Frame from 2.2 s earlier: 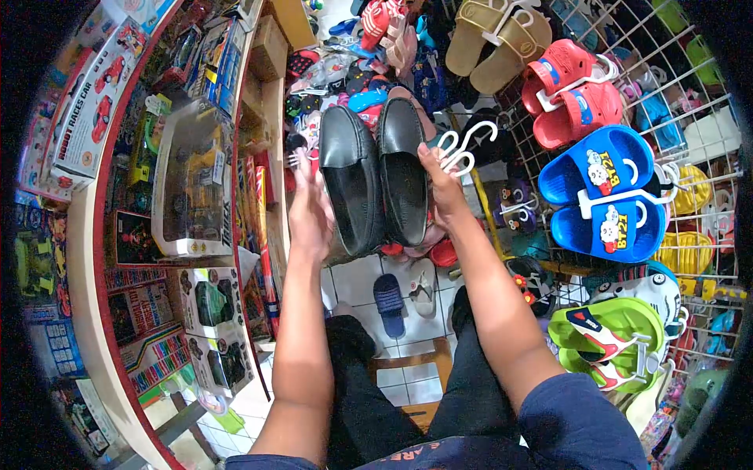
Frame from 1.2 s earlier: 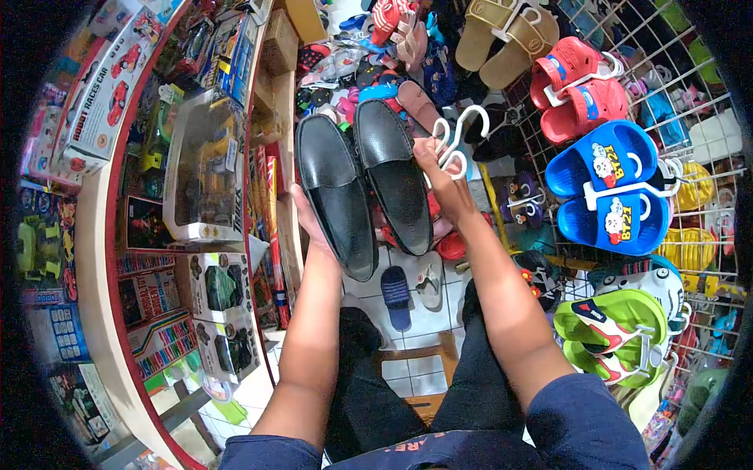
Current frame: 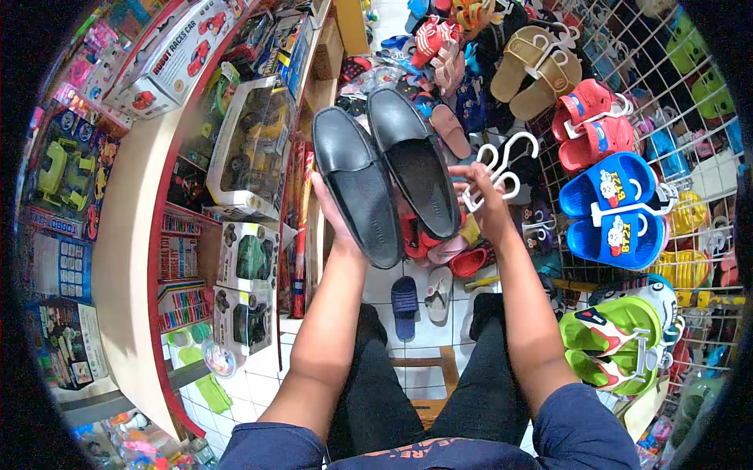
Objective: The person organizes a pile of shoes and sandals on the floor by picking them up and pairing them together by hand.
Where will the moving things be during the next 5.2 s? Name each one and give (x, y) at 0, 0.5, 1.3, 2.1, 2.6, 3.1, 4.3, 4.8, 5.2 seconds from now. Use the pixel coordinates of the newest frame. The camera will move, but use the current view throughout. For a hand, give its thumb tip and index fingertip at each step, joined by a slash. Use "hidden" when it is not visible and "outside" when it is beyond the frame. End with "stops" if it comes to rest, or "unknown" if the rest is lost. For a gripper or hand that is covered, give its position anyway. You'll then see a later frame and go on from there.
black loafer: (356, 188) (370, 178) (393, 192) (395, 174) (416, 164) (379, 168) (417, 174) (409, 184) (404, 171)
black loafer: (413, 163) (459, 154) (463, 156) (416, 171) (442, 171) (411, 166) (449, 163) (443, 190) (446, 193)
white plastic shoe hanger: (497, 173) (537, 188) (543, 191) (482, 184) (465, 170) (423, 197) (494, 161) (485, 173) (477, 177)
left hand: (305, 176)/(357, 145) (324, 162)/(387, 139) (345, 166)/(409, 155) (403, 193)/(403, 160) (401, 198)/(422, 169) (389, 163)/(397, 182) (401, 202)/(404, 198) (400, 195)/(405, 188) (419, 199)/(401, 205)
right hand: (473, 166)/(457, 175) (491, 184)/(504, 190) (503, 184)/(507, 199) (444, 187)/(451, 201) (444, 183)/(460, 186) (424, 200)/(438, 193) (464, 164)/(479, 177) (451, 180)/(452, 185) (448, 186)/(451, 188)

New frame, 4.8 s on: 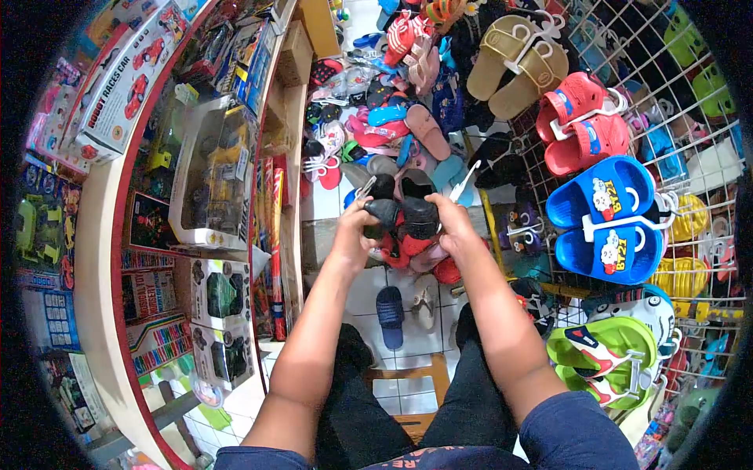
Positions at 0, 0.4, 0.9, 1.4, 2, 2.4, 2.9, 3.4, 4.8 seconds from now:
black loafer: (380, 202) (366, 180) (391, 194) (331, 189) (328, 191) (333, 192) (354, 208) (391, 211) (358, 247)
black loafer: (418, 204) (422, 204) (426, 155) (406, 162) (387, 175) (383, 178) (365, 180) (402, 194) (360, 258)
white plastic shoe hanger: (464, 183) (455, 186) (448, 181) (467, 178) (449, 181) (451, 181) (442, 190) (432, 183) (400, 190)
left hand: (371, 215)/(376, 206) (389, 220)/(370, 228) (396, 204)/(374, 178) (342, 188)/(340, 176) (349, 196)/(337, 170) (341, 187)/(333, 162) (356, 203)/(353, 177) (374, 197)/(367, 165) (333, 252)/(334, 243)
right hand: (425, 194)/(428, 198) (423, 198)/(427, 199) (426, 189)/(435, 198) (422, 184)/(444, 191) (409, 201)/(433, 204) (410, 198)/(434, 202) (402, 193)/(399, 200) (405, 201)/(415, 186) (396, 204)/(407, 211)

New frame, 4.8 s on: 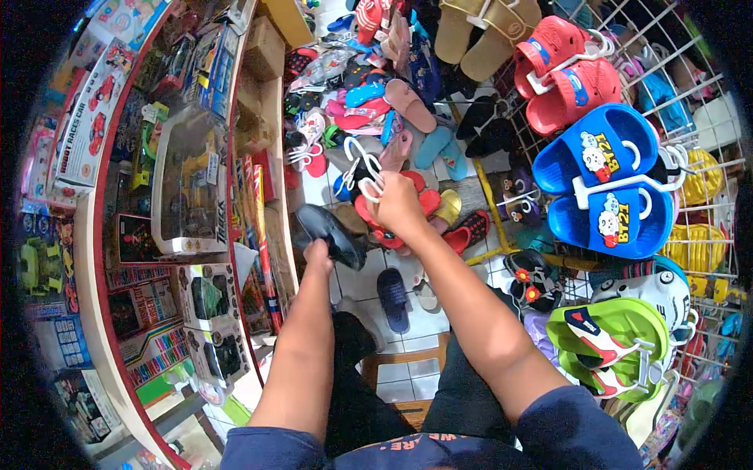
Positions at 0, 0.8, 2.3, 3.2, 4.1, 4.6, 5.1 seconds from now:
black loafer: (329, 235) (318, 279) stops
black loafer: (344, 244) (317, 256) (317, 256) (317, 256) (317, 256) (327, 257) (334, 235)
black loafer: (366, 168) (366, 168) (364, 146) (373, 185) (342, 258) (329, 250) (369, 245)
white plastic shoe hanger: (367, 170) (407, 191) (408, 158) (390, 189) (390, 182) (404, 173) (394, 180)
left hand: (323, 241)/(324, 231) (349, 204)/(324, 192) (329, 159)/(345, 145) (373, 213)/(382, 185) (349, 261)/(349, 260) (333, 255)/(335, 255) (375, 262)/(367, 254)
right hand: (364, 186)/(379, 191) (422, 211)/(432, 205) (402, 177)/(416, 177) (406, 209)/(405, 200) (398, 200)/(403, 194) (404, 191)/(417, 186) (396, 196)/(407, 191)

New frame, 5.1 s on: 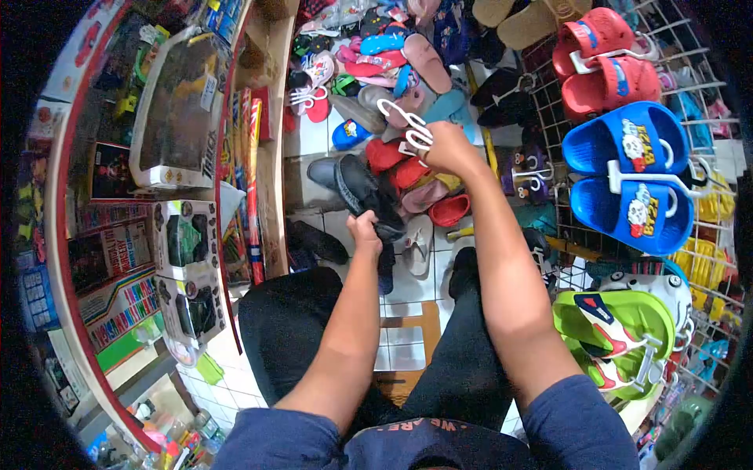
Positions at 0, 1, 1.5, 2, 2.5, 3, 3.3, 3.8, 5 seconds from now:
black loafer: (337, 180) (382, 44) (325, 52) (251, 105) (251, 91) (252, 82) (240, 58) (172, 59) (303, 3)
black loafer: (368, 197) (321, 111) (300, 126) (273, 145) (271, 139) (269, 133) (268, 128) (244, 133) (293, 125)
white plastic shoe hanger: (411, 129) (464, 94) (436, 92) (434, 110) (477, 96) (411, 67) (322, 112) (313, 120) (335, 93)
left hand: (372, 217)/(364, 207) (261, 120)/(315, 92) (235, 134)/(294, 90) (207, 144)/(264, 91) unknown
right hand: (411, 146)/(422, 143) (415, 121)/(408, 108) (398, 139)/(423, 130) (364, 149)/(413, 144) (408, 115)/(425, 117) (367, 133)/(416, 89) (337, 158)/(359, 112) (322, 178)/(341, 128) (333, 149)/(364, 116)

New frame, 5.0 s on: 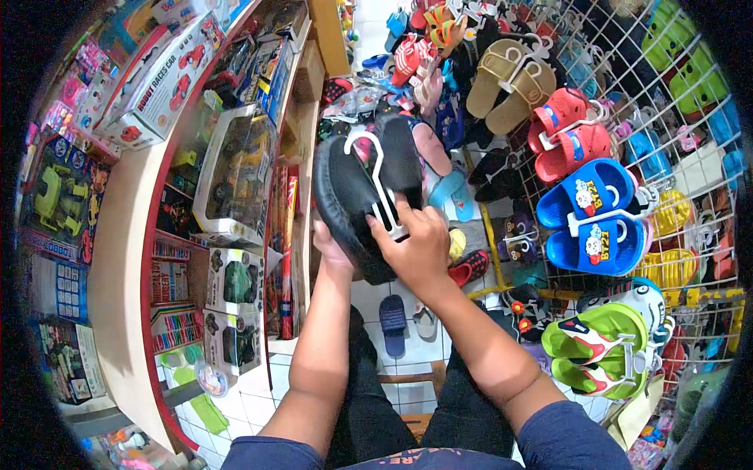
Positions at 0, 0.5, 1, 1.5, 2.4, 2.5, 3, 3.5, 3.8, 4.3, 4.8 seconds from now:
black loafer: (400, 164) (414, 159) (377, 177) (383, 175) (351, 199) (352, 198) (367, 202) (364, 193) (359, 194) (358, 196) (367, 183)
black loafer: (352, 206) (370, 204) (356, 223) (364, 220) (355, 246) (356, 246) (355, 248) (352, 231) (346, 235) (344, 238) (348, 221)
white plastic shoe hanger: (378, 186) (394, 175) (367, 199) (370, 192) (349, 224) (349, 223) (345, 221) (346, 197) (336, 199) (334, 200) (346, 189)
left hand: (312, 226)/(341, 172) (350, 235)/(378, 191) (305, 198)/(334, 167) (324, 195)/(344, 171) (301, 191)/(326, 174) (300, 194)/(323, 177) (323, 198)/(340, 166) (313, 190)/(335, 165) (299, 189)/(327, 166) (296, 190)/(330, 169) (308, 185)/(314, 174)
right hand: (376, 223)/(396, 202) (395, 212)/(411, 195) (384, 227)/(394, 210) (388, 221)/(393, 198) (379, 233)/(376, 200) (377, 231)/(378, 200) (378, 234)/(382, 211) (374, 225)/(381, 209) (371, 234)/(371, 213) (366, 238)/(373, 222) (368, 226)/(379, 210)

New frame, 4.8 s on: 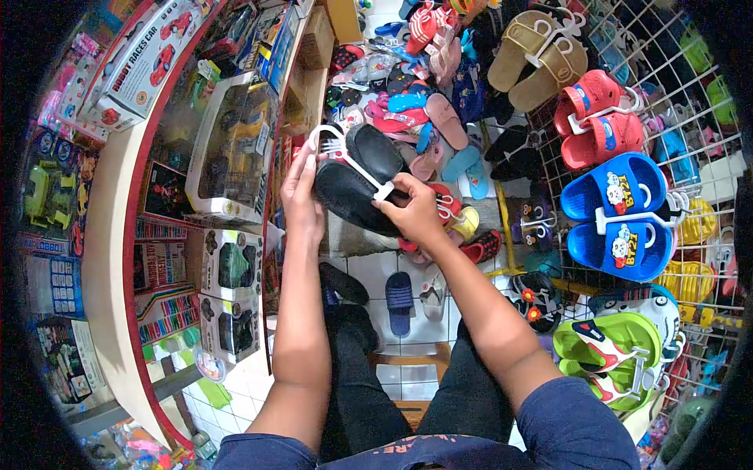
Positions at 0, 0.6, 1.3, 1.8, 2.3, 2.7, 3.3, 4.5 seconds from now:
black loafer: (376, 156) (392, 178) (423, 230) (447, 245) (470, 304) (503, 290) (464, 280) (472, 228)
black loafer: (354, 199) (368, 201) (400, 219) (412, 217) (448, 273) (480, 267) (451, 253) (455, 211)
white plastic shoe hanger: (353, 163) (376, 181) (402, 204) (438, 213) (476, 278) (507, 259) (469, 253) (474, 206)
left hand: (309, 158)/(317, 146) (355, 166)/(357, 167) (395, 192)/(396, 189) (422, 230)/(400, 178) (449, 287)/(439, 225) (483, 297)/(477, 229) (448, 294)/(446, 220) (456, 284)/(452, 237)
right hand: (376, 204)/(389, 186) (394, 207)/(407, 189) (410, 212)/(411, 197) (448, 218)/(445, 207) (486, 281)/(487, 267) (515, 267)/(516, 255) (474, 256)/(477, 250) (483, 203)/(484, 203)

